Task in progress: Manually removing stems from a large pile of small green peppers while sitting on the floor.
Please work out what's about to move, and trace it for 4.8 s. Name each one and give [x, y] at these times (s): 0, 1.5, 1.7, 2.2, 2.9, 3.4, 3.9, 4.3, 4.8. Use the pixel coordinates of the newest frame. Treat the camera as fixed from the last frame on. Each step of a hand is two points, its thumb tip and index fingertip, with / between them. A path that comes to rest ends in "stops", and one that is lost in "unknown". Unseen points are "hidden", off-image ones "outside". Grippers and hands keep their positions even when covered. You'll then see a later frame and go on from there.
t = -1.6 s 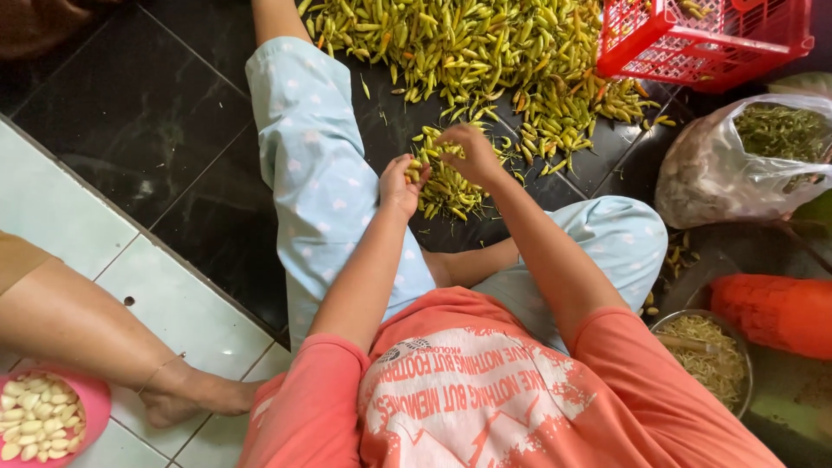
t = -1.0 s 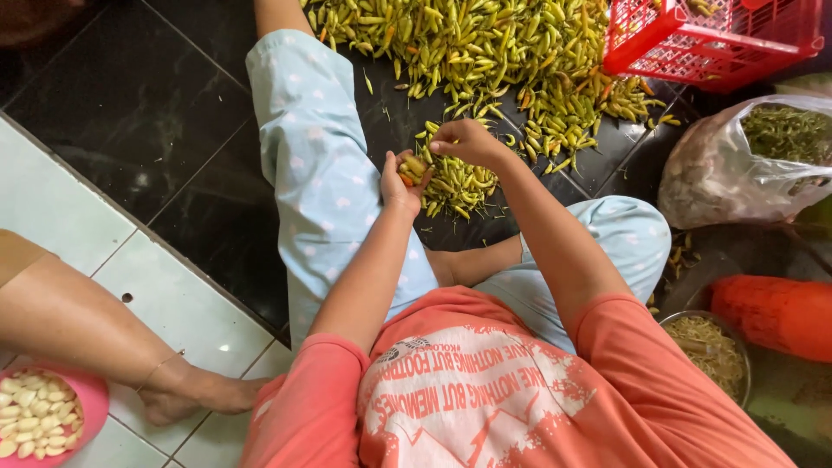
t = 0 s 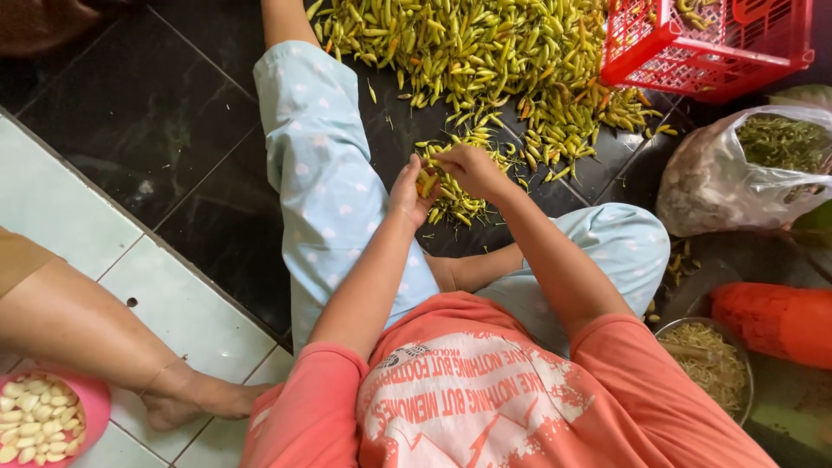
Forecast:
handful of small green peppers: [426, 183] [412, 177] [409, 172] [439, 180] [451, 178] [465, 187] [478, 197] [460, 210] hidden
left hand: [414, 152]/[425, 161] [391, 153]/[406, 158] [394, 150]/[404, 155] [447, 164]/[441, 167] [472, 168]/[466, 168] [512, 206]/[513, 200] [476, 177]/[482, 179] [397, 174]/[409, 174] [397, 171]/[409, 171]
right hand: [442, 163]/[435, 159] [431, 137]/[427, 129] [422, 131]/[426, 127] [454, 172]/[456, 180] [468, 159]/[457, 153] [478, 170]/[467, 180] [481, 166]/[469, 174] [470, 183]/[458, 183] outside

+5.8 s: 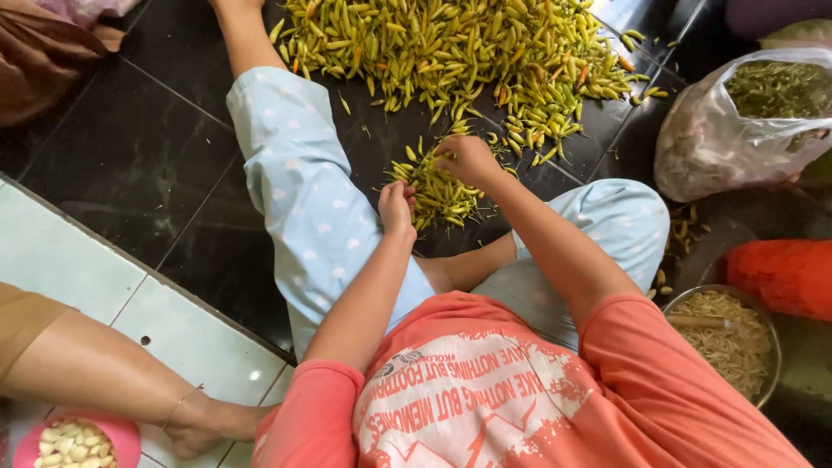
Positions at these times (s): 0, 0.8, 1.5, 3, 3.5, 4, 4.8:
left hand: [399, 183]/[407, 182] [444, 188]/[440, 174] [403, 176]/[399, 176] [417, 184]/[415, 184] [434, 194]/[436, 194] [391, 185]/[396, 185] [409, 190]/[408, 190]
right hand: [438, 162]/[438, 155] [437, 182]/[441, 180] [446, 188]/[439, 183] [438, 182]/[446, 181] [437, 191]/[441, 192] [439, 184]/[443, 181] [427, 194]/[432, 192]

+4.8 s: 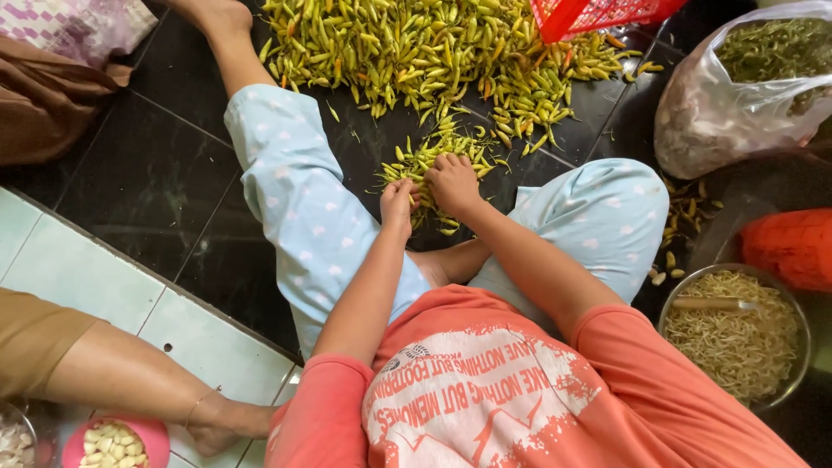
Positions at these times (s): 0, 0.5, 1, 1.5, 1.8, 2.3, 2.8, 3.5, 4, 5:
left hand: [410, 180]/[410, 180] [429, 176]/[427, 176] [404, 177]/[403, 178] [415, 171]/[412, 175] [404, 168]/[405, 178] [397, 173]/[397, 177] [412, 176]/[407, 175] [417, 166]/[417, 170] [395, 164]/[399, 164] [404, 157]/[410, 168]
right hand: [426, 182]/[431, 179] [430, 170]/[433, 175] [445, 161]/[444, 158] [414, 177]/[419, 170] [418, 178]/[424, 179] [440, 174]/[431, 164] [451, 171]/[455, 165] [434, 180]/[435, 186] [441, 195]/[449, 184] [450, 179]/[451, 176]

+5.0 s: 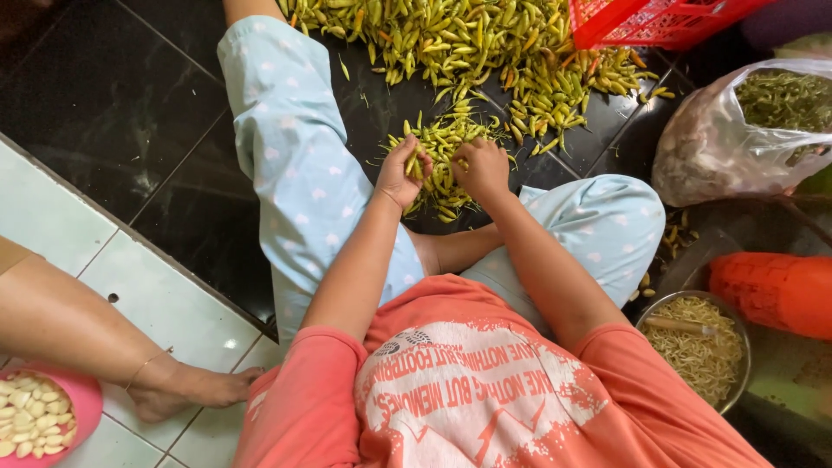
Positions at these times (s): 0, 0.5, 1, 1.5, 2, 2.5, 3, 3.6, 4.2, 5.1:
handful of small green peppers: [415, 165] [423, 180] [419, 171] [399, 173] [415, 171] [401, 162] [418, 179] [405, 166] [412, 166] [412, 163]
left hand: [411, 133]/[414, 146] [437, 147]/[432, 149] [437, 157]/[437, 151] [392, 143]/[397, 150] [431, 151]/[427, 152] [391, 131]/[399, 146] [431, 153]/[429, 153] [406, 136]/[403, 149] [421, 141]/[419, 150] [411, 128]/[414, 141]
right hand: [453, 165]/[454, 162] [451, 150]/[452, 143] [450, 150]/[447, 153] [431, 181]/[440, 174] [438, 152]/[440, 152] [428, 177]/[433, 170] [438, 151]/[440, 150] [434, 168]/[435, 162] [438, 152]/[440, 151] [454, 161]/[456, 157]

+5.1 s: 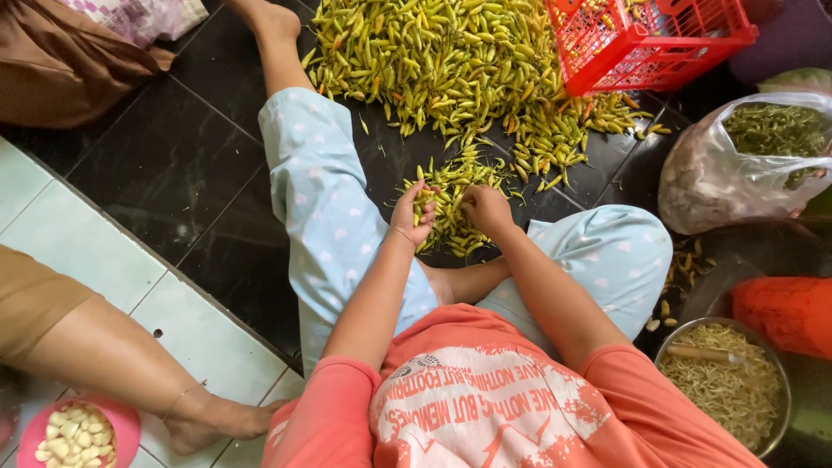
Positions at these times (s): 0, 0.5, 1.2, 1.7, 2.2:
handful of small green peppers: [422, 208] [435, 214] [436, 214] [449, 208] [450, 210]
left hand: [420, 178]/[423, 189] [437, 194]/[442, 193] [449, 199]/[449, 202] [460, 197]/[460, 201] [461, 195]/[459, 198]
right hand: [462, 205]/[464, 201] [459, 192]/[457, 186] [452, 204]/[454, 202] [464, 183]/[451, 179] [473, 184]/[457, 184]

